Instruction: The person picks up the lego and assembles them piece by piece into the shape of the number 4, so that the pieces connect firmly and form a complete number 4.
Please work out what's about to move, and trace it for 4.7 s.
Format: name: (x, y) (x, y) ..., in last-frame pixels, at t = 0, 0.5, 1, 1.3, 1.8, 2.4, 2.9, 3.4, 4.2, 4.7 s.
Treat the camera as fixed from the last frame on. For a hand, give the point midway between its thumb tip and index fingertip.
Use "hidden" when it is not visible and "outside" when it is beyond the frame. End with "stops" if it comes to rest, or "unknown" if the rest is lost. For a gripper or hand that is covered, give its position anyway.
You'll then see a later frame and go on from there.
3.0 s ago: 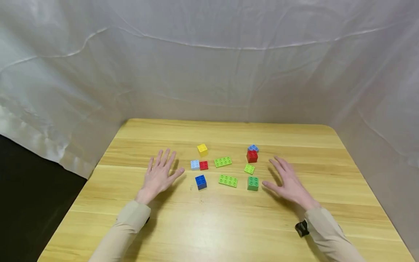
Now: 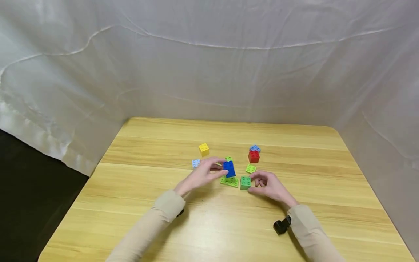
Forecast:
dark blue square lego brick: (229, 169) (242, 173) (246, 177) stops
left hand: (228, 167) (242, 173) (245, 175) (246, 176) (246, 178) (246, 179) (246, 179) (245, 181) (233, 179) (230, 180)

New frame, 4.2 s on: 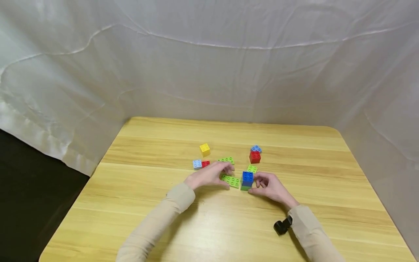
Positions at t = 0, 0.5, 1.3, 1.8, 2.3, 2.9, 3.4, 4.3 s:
long lime green lego plate: (230, 181) (230, 181) (229, 179) (228, 175) (232, 173) (238, 174) (241, 175) (242, 176)
left hand: (234, 179) (231, 180) (229, 178) (228, 175) (231, 175) (237, 175) (241, 175) (245, 176)

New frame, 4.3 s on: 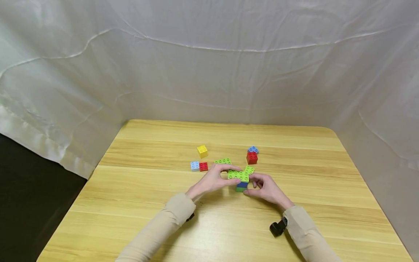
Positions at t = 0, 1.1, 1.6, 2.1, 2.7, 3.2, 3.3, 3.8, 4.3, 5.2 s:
left hand: (242, 176) (243, 177) (243, 178) (244, 178) (244, 178) (243, 178) (243, 178) (244, 177) (234, 167) (226, 162)
right hand: (246, 188) (246, 187) (246, 188) (246, 188) (246, 188) (246, 188) (246, 188) (247, 178) stops

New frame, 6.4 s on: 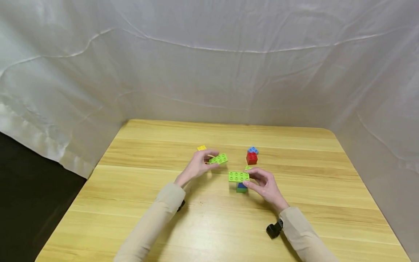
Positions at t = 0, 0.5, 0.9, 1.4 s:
long lime green lego plate: (219, 159) (217, 161) (220, 165) (225, 171)
left hand: (220, 160) (219, 161) (222, 166) (227, 171)

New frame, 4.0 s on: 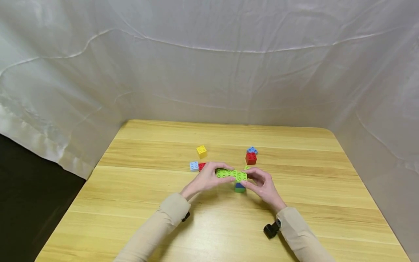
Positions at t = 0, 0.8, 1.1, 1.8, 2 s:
left hand: (236, 175) (236, 175) (236, 175) (216, 163) (205, 158)

